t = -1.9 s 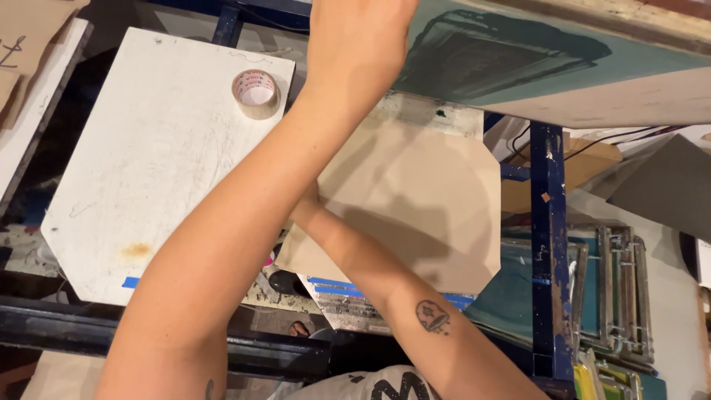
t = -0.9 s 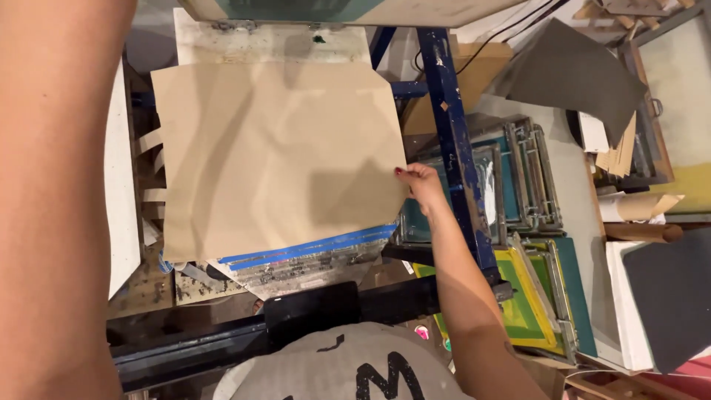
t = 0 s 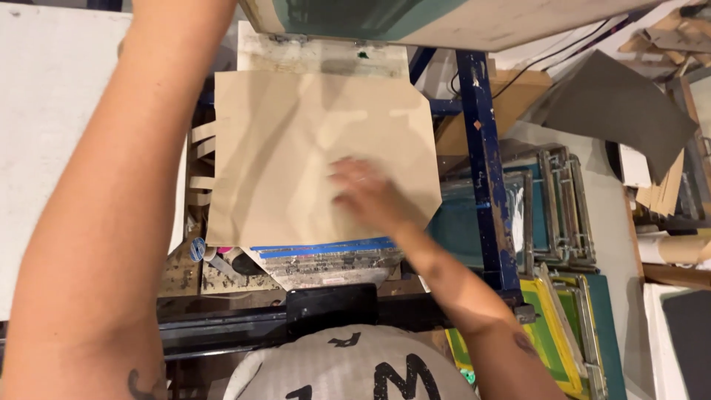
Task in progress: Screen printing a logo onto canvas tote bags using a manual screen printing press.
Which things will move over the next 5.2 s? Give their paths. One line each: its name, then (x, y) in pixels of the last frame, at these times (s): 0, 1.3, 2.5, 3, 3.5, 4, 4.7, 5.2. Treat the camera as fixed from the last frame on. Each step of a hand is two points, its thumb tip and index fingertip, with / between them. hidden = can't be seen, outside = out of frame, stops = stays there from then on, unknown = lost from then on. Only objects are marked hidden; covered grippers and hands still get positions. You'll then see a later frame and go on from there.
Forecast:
beige canvas tote bag: (322, 159) (240, 151) stops
wooden screen printing frame: hidden (466, 88) (385, 148) (385, 148) (385, 148) (385, 148) (380, 151) (385, 145)
metal-handled squeegee: hidden (325, 23) (316, 52) (330, 81) (337, 140) (339, 226) (331, 94) (314, 46)
right hand: (336, 199)/(331, 178) (415, 245)/(430, 202) (336, 76)/(338, 47) (330, 106)/(344, 87) (338, 165)/(352, 145) (342, 236)/(353, 215) (341, 116)/(362, 90) (332, 73)/(348, 54)

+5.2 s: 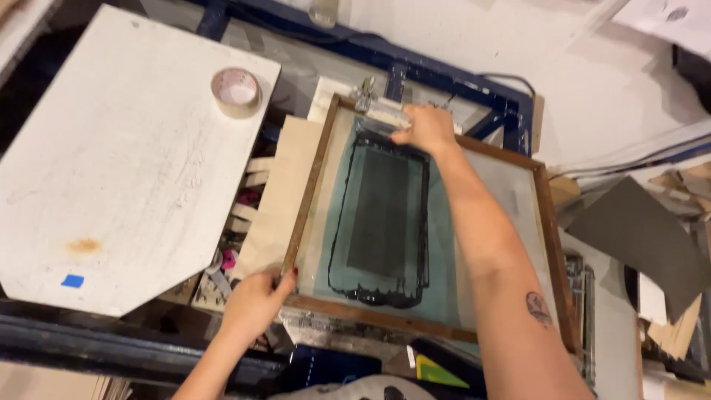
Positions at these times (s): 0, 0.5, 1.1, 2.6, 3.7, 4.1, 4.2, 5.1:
beige canvas tote bag: (280, 200) (280, 200) (280, 200) (359, 205) (268, 205) outside outside outside
wooden screen printing frame: (428, 222) (427, 218) (426, 226) (548, 160) (518, 123) (453, 229) (435, 223) (308, 148)
metal-handled squeegee: (389, 119) (375, 279) (395, 114) hidden hidden (402, 102) stops
left hand: (293, 271)/(280, 295) (285, 260)/(285, 291) (288, 270)/(288, 280) (288, 195)/(265, 187) (146, 233)/(141, 236) outside outside outside
right hand: (391, 140)/(410, 128) (391, 290)/(399, 270) (395, 135)/(403, 119) (607, 202)/(593, 156) (558, 189)/(583, 148) (427, 319)/(421, 303) (410, 322)/(400, 301) (29, 390)/outside

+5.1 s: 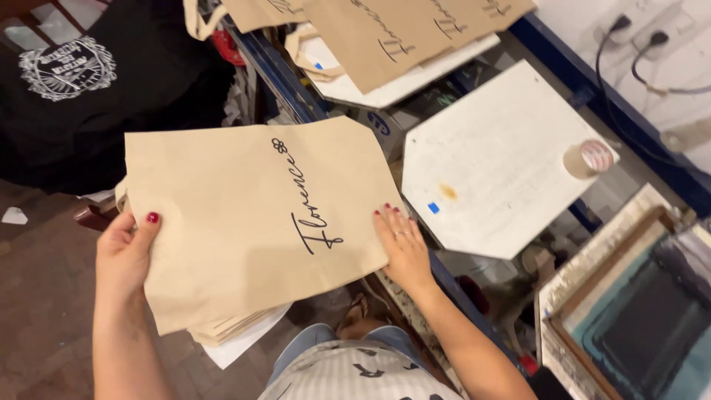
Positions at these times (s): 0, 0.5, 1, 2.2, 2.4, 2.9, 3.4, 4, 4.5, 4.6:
beige canvas tote bag: (261, 217) (255, 190) (304, 148) (313, 122) (303, 101) (309, 116) (309, 122) (303, 115) (306, 116) (303, 124)
beige tote bag with Florence logo: (264, 11) (264, 11) (264, 11) (264, 11) (264, 11) (264, 11) (264, 11) outside stops
left hand: (154, 212)/(157, 203) (159, 222)/(161, 193) (246, 179)/(251, 192) outside outside outside outside (229, 17)/(217, 19) (221, 16)/(229, 44) (231, 42)/(243, 57)
right hand: (384, 258)/(379, 215) (360, 157)/(369, 125) (375, 124)/(386, 98) (372, 125)/(374, 112) (377, 101)/(377, 93) (385, 88)/(376, 89) (380, 85)/(383, 85) stops

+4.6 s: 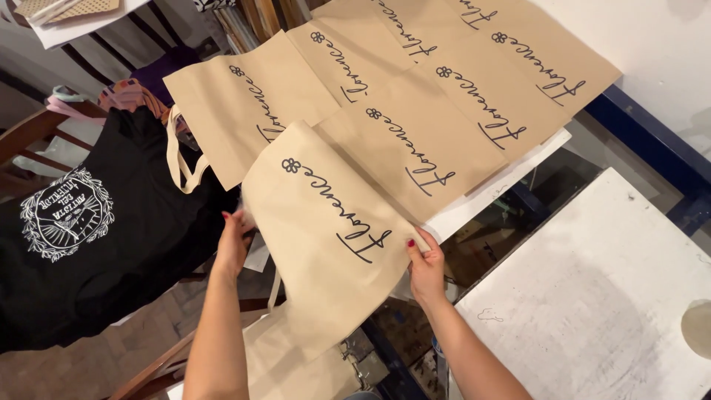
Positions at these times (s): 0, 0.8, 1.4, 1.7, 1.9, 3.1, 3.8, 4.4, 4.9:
beige canvas tote bag: (324, 231) (314, 209) (325, 200) (328, 209) (351, 249) stops
beige canvas tote bag: hidden hidden hidden hidden hidden (271, 373) outside outside outside
left hand: (226, 207)/(244, 206) (228, 166)/(215, 165) (239, 157)/(224, 149) (240, 182)/(214, 171) (219, 228)/(193, 215) outside outside outside outside
right hand: (408, 240)/(414, 227) (422, 218)/(436, 209) (424, 212)/(439, 206) (448, 234)/(463, 225) (452, 282)/(461, 273) outside outside outside outside

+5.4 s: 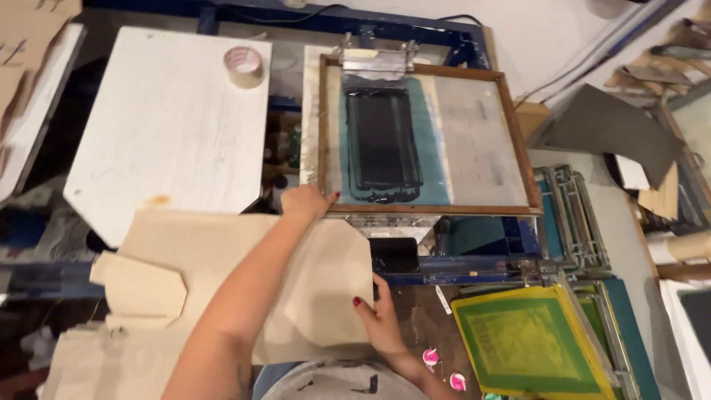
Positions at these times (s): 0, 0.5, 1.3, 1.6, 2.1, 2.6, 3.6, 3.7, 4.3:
beige canvas tote bag: (261, 283) (234, 258) (345, 147) (364, 140) (376, 142) (398, 108) (374, 133) stops
wooden screen printing frame: (422, 139) (441, 93) (497, 13) (501, 9) (487, 9) (475, 28) (463, 44) stops
left hand: (334, 192)/(312, 198) (339, 110)/(329, 123) (325, 30)/(324, 51) (323, 35)/(325, 60) (324, 30)/(325, 61) (315, 54)/(317, 57) (309, 164)/(299, 170) (308, 164)/(299, 171) (306, 169)/(300, 170)
right hand: (356, 299)/(368, 274) (311, 225)/(318, 193) (427, 125)/(435, 108) (450, 131)/(456, 124) (454, 134)/(458, 113) (528, 72)/(561, 44) (525, 64)/(561, 37) stops

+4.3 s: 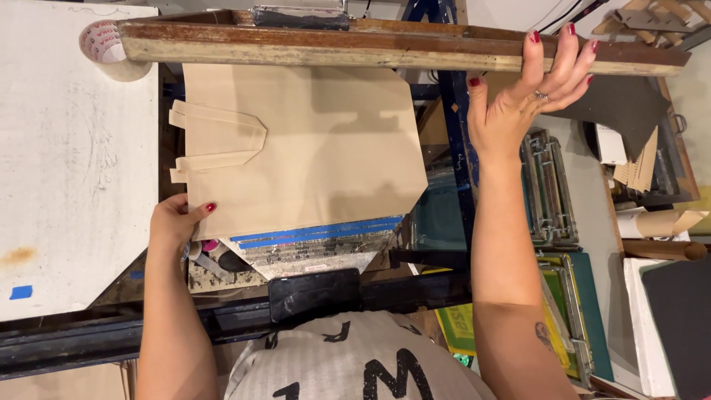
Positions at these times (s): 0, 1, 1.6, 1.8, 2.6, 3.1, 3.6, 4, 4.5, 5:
beige canvas tote bag: (300, 148) (307, 148) (310, 148) (308, 152) (206, 151) (204, 140) (219, 138) stops
wooden screen printing frame: (394, 42) (406, 47) (399, 49) (394, 60) (360, 131) (358, 123) stops
metal-handled squeegee: (300, 12) (300, 12) (300, 12) (300, 12) (300, 12) (289, 31) (291, 36) (300, 54) (301, 79) (316, 160)
left hand: (213, 204)/(207, 203) (204, 172)/(192, 151) (224, 150)/(206, 149) (166, 146)/(138, 143) (138, 147)/(122, 151) (97, 131)/(117, 133) (246, 24)/(231, 1) (297, 72)/(284, 63) (299, 97)/(285, 86) (309, 177)/(298, 164)
right hand: (479, 78)/(531, 39) (477, 80)/(533, 41) (479, 85)/(530, 43) (501, 106)/(525, 61) (409, 230)/(399, 219) (315, 52)/(309, 11) (313, 57)/(306, 32) (306, 74)/(320, 55) (309, 100)/(322, 77) (327, 177)/(336, 155)

